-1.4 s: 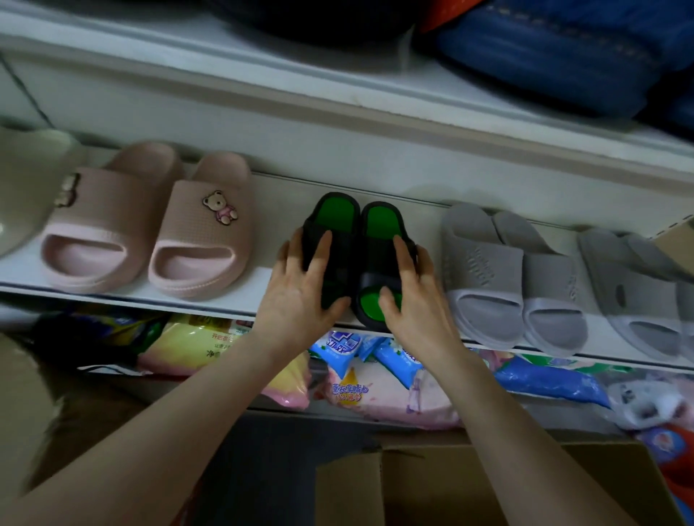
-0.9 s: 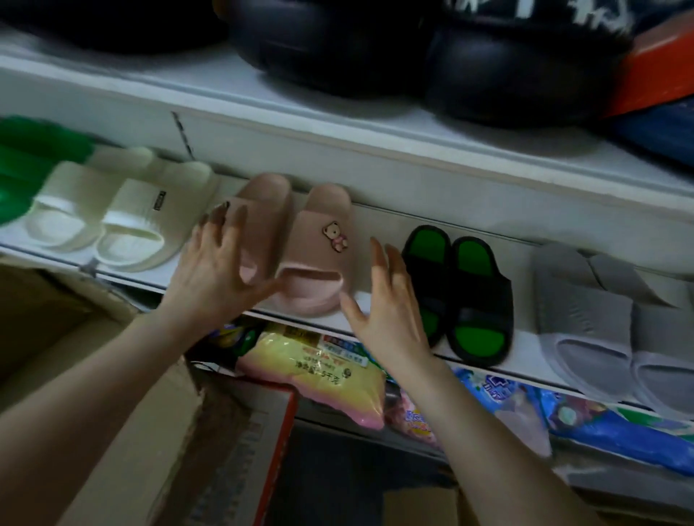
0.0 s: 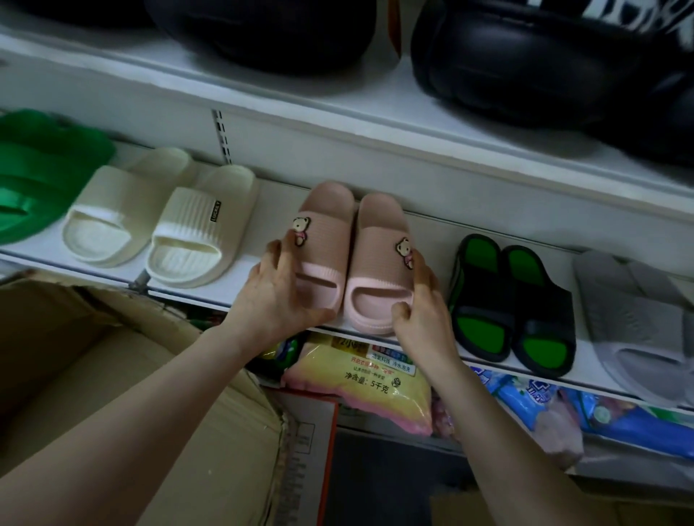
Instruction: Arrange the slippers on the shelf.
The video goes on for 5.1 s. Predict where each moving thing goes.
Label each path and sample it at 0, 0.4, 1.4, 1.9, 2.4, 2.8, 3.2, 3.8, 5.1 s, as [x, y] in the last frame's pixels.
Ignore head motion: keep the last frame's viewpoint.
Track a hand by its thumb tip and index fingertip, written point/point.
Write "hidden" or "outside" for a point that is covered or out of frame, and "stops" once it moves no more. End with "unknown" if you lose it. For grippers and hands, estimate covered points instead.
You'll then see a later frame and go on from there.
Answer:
white ribbed slipper: [121, 206] [121, 206] [129, 202] [153, 208] stops
white ribbed slipper: [202, 224] [202, 224] [215, 226] [218, 228] [216, 226] [229, 226] stops
bright green slipper: hidden outside outside outside outside outside outside [7, 172] [42, 178]
bright green slipper: [43, 179] [43, 179] [43, 179] [43, 179] [43, 179] [43, 179] [42, 186] [56, 188] [68, 188]
left hand: [333, 315]/[291, 230] [339, 317]/[293, 230] [118, 252]/[81, 173] [136, 256]/[102, 177] [127, 261]/[99, 176] [2, 232]/outside outside outside outside
right hand: [400, 305]/[414, 249] [399, 302]/[416, 249] [208, 243]/[231, 198] [222, 254]/[224, 196] [223, 259]/[224, 196] [110, 225]/[107, 161] outside/[2, 139] outside/[19, 148] outside

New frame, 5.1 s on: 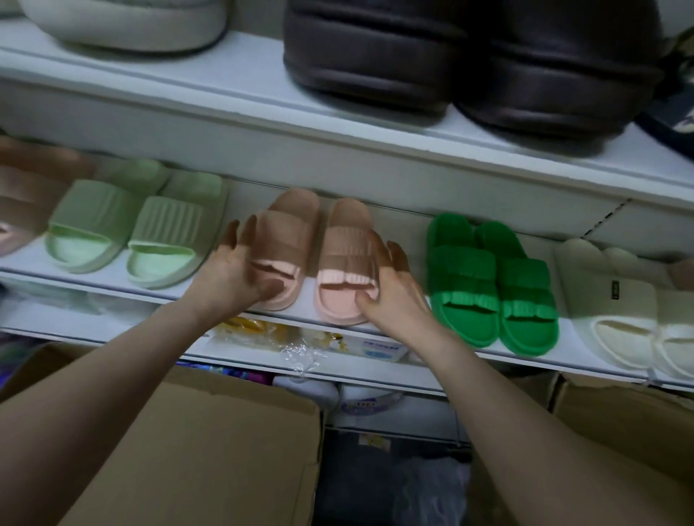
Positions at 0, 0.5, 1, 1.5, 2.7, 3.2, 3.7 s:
pink ruffled slipper: [282, 247] [302, 252] [307, 251] [300, 246] stops
pink ruffled slipper: [347, 260] [354, 260] [359, 260] stops
pale green ribbed slipper: [100, 217] [100, 217] [100, 217] [100, 217] [126, 214] [92, 211] [92, 211]
pale green ribbed slipper: [176, 229] [176, 229] [176, 229] [176, 229] [192, 231] [197, 227] [197, 227]
left hand: [280, 284]/[249, 214] [295, 296]/[277, 220] [301, 291]/[281, 219] [173, 253]/[159, 203] [134, 255]/[112, 191] outside outside
right hand: [362, 293]/[372, 233] [368, 287]/[375, 238] [374, 286]/[379, 239] [251, 253]/[267, 221] [202, 254]/[187, 202] [55, 211]/[67, 158] outside/[1, 166]

